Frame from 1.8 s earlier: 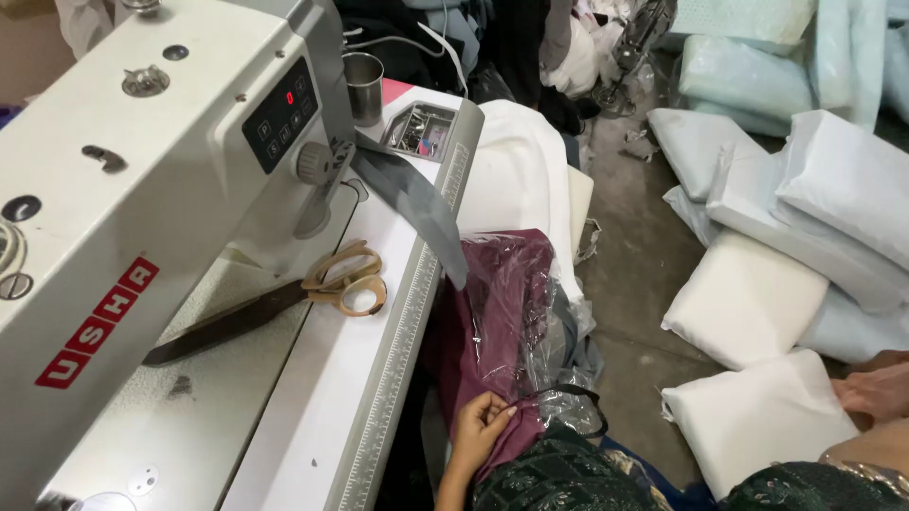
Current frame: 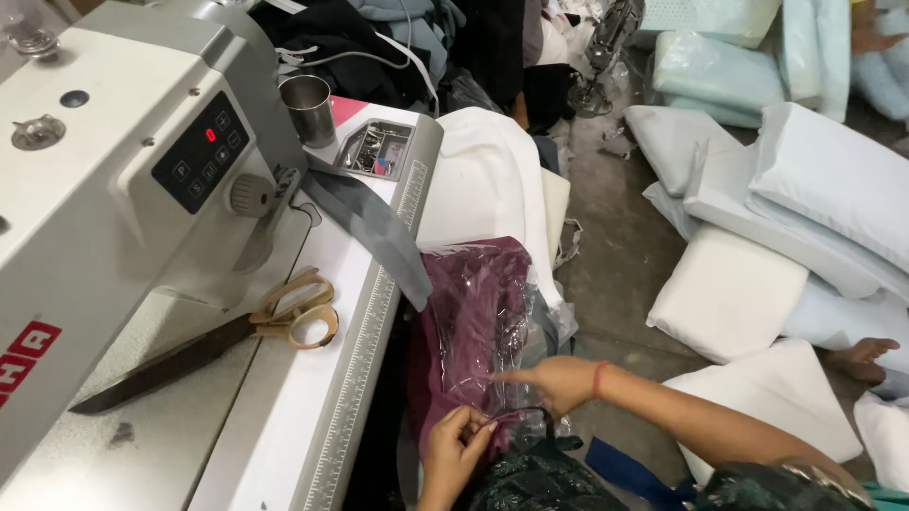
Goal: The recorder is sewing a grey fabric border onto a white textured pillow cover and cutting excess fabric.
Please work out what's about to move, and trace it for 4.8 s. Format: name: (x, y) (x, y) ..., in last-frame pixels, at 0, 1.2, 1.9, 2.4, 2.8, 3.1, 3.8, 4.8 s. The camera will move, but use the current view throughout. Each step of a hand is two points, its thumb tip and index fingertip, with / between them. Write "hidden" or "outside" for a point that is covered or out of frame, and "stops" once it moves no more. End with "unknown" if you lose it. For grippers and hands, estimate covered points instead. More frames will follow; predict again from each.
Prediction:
maroon and clear plastic bag: (472, 326) hidden (551, 154) (527, 397) (527, 397) (527, 397) (527, 397) hidden
long grey fabric border strip: (544, 334) (544, 334) (544, 334) (544, 334) outside outside outside outside
left hand: (492, 426)/(481, 427) (460, 449)/(441, 428) (472, 465)/(454, 446) outside outside outside outside outside

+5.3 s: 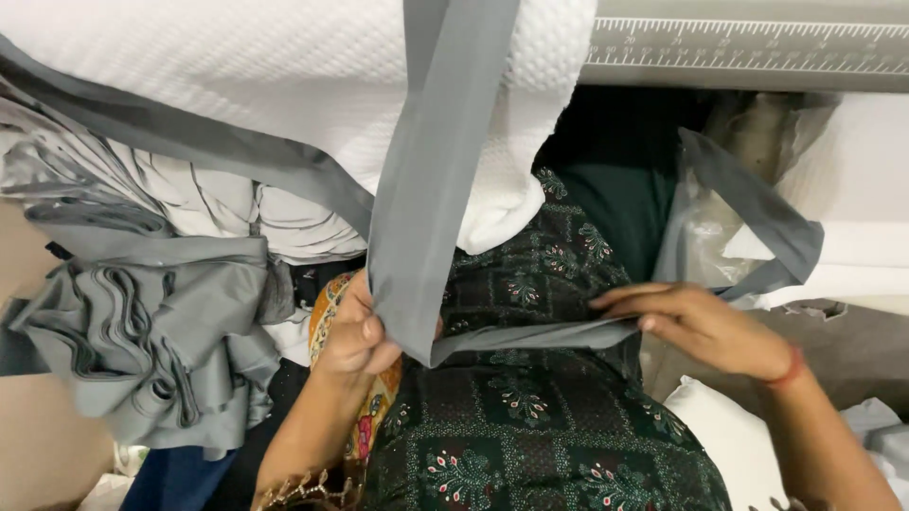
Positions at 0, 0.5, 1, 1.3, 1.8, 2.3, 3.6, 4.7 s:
white textured pillow cover: (284, 71) (340, 116) (310, 168) (297, 155) (300, 18) (274, 35) (293, 190) (310, 182)
long grey fabric border strip: (433, 213) (391, 251) (339, 278) (330, 299) (392, 184) (340, 229) (322, 288) (326, 276)
left hand: (382, 323)/(422, 276) (332, 408)/(382, 311) (258, 428)/(293, 422) (232, 396)/(268, 370) (330, 349)/(329, 326) (287, 463)/(276, 445) (268, 385)/(268, 376) (254, 392)/(253, 380)
right hand: (630, 329)/(601, 320) (478, 230)/(482, 195) (357, 383)/(325, 357) (372, 389)/(332, 369) (526, 315)/(515, 288) (427, 320)/(396, 317) (316, 381)/(281, 398) (323, 377)/(310, 372)

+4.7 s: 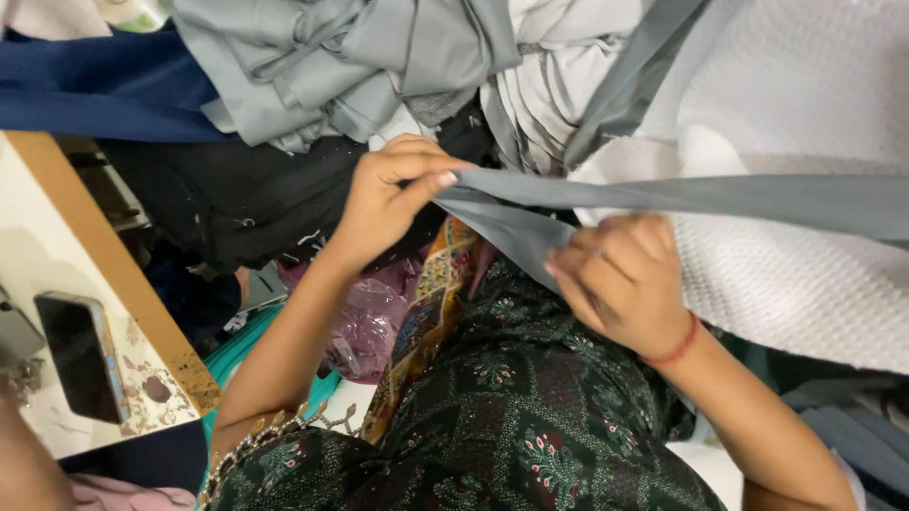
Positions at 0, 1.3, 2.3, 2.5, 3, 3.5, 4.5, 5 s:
white textured pillow cover: (781, 156) (743, 142) (697, 136) (704, 129) (712, 124) (737, 127) (727, 123) (860, 160)
long grey fabric border strip: (625, 196) (584, 174) (510, 237) (512, 236) (525, 236) (565, 238) (740, 293) (796, 325)
left hand: (451, 178)/(464, 169) (437, 155)/(444, 145) (434, 285)/(448, 276) (442, 291)/(455, 280) (457, 346)/(471, 291) (485, 316)/(484, 295) (453, 389)/(457, 385) (426, 349)/(433, 351)
right hand: (554, 261)/(566, 251) (506, 321)/(484, 292) (444, 301)/(436, 298) (444, 307)/(468, 312) (460, 304)/(495, 319) (465, 317)/(502, 331) (730, 292)/(750, 278) (907, 375)/outside

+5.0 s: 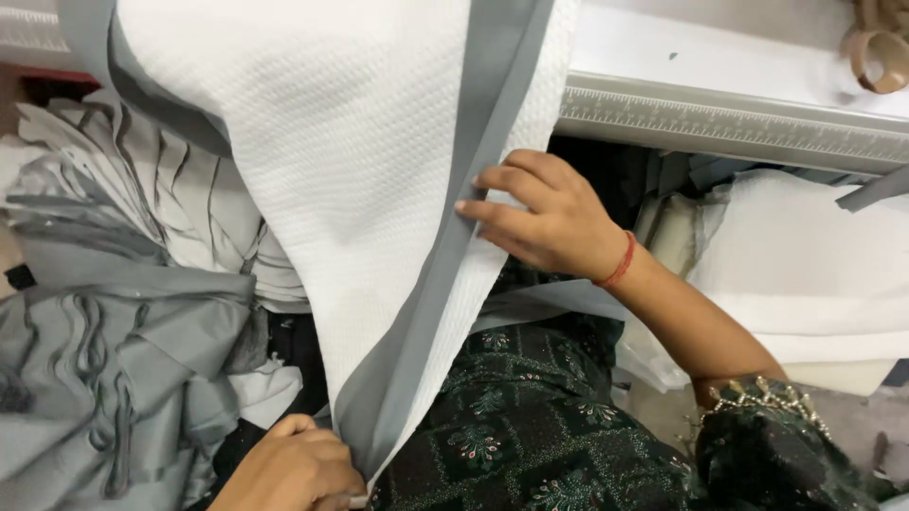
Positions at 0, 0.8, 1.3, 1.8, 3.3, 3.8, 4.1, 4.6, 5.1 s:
white textured pillow cover: (362, 156) outside outside outside outside outside outside outside outside
long grey fabric border strip: (452, 241) (531, 69) outside outside outside outside outside outside outside
left hand: outside (385, 77)/(380, 66) outside outside outside outside outside outside (473, 209)/(466, 233)
right hand: (485, 211)/(475, 195) (579, 21)/(568, 12) (582, 43)/(581, 25) (567, 37)/(576, 30) (581, 53)/(581, 51) (588, 28)/(588, 18) outside outside outside

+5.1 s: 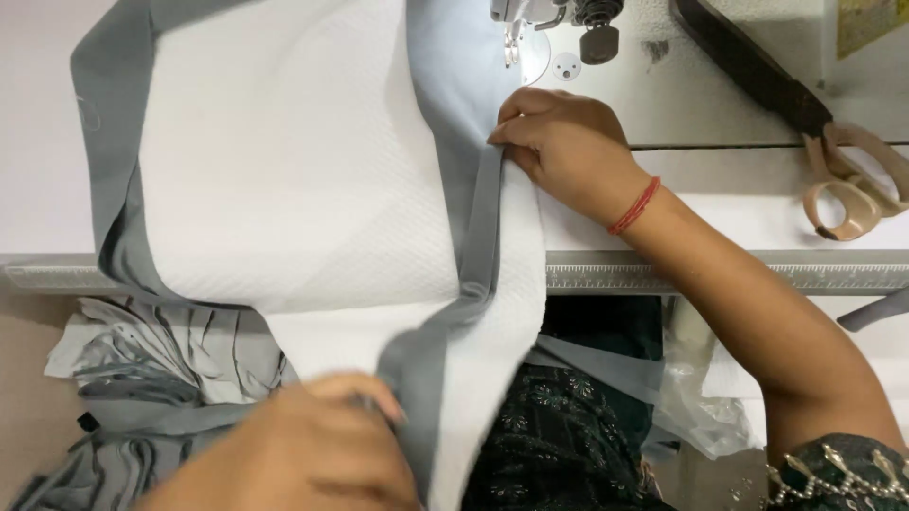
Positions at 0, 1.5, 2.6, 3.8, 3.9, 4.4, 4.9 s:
white textured pillow cover: (305, 177) (293, 153) (285, 157) (284, 121) (281, 114) (288, 112) (291, 157)
long grey fabric border strip: (472, 199) (450, 174) (462, 182) (462, 123) (465, 110) (464, 60) (465, 204)
left hand: outside (403, 232)/(403, 227) (415, 239)/(409, 233) (417, 158)/(412, 152) (420, 139)/(413, 132) (424, 72)/(417, 63) (442, 418)/(463, 406)
right hand: (505, 154)/(496, 146) (483, 246)/(475, 240) (521, 251)/(511, 251) (527, 185)/(511, 179) (523, 171)/(510, 162) (547, 122)/(510, 112) (457, 345)/(455, 296)

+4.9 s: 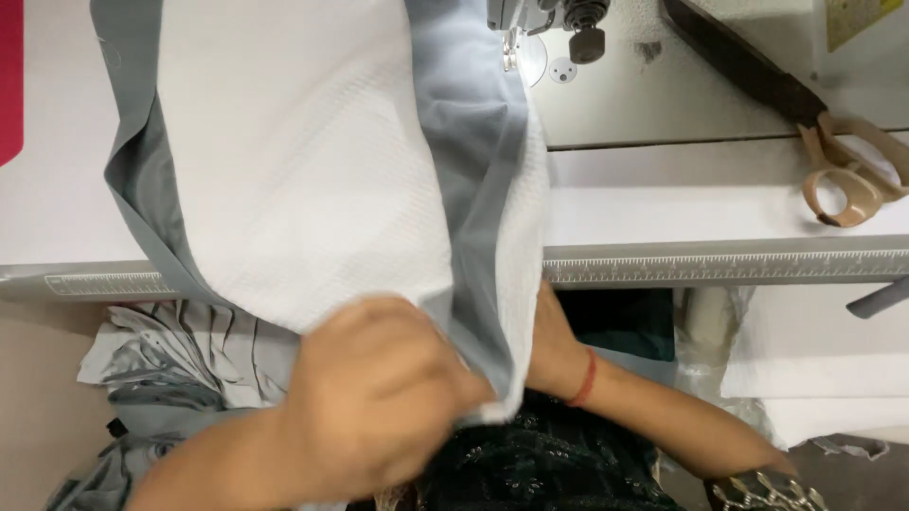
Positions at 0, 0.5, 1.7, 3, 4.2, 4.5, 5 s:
white textured pillow cover: (313, 163) (306, 215) (318, 224) (298, 158) (306, 157) (316, 183) (320, 203)
long grey fabric border strip: (476, 199) (459, 253) (468, 271) (470, 215) (480, 197) (487, 218) (472, 227)
left hand: (459, 401)/(479, 388) (490, 457)/(493, 436) (477, 465)/(480, 453) (469, 433)/(466, 424) (512, 348)/(511, 344) (511, 363)/(513, 351) (481, 363)/(482, 353)
right hand: (472, 343)/(469, 294) (456, 371)/(445, 341) (499, 192)/(507, 190) (537, 202)/(527, 199) (563, 158)/(534, 137) (503, 318)/(505, 309) (534, 340)/(532, 336)

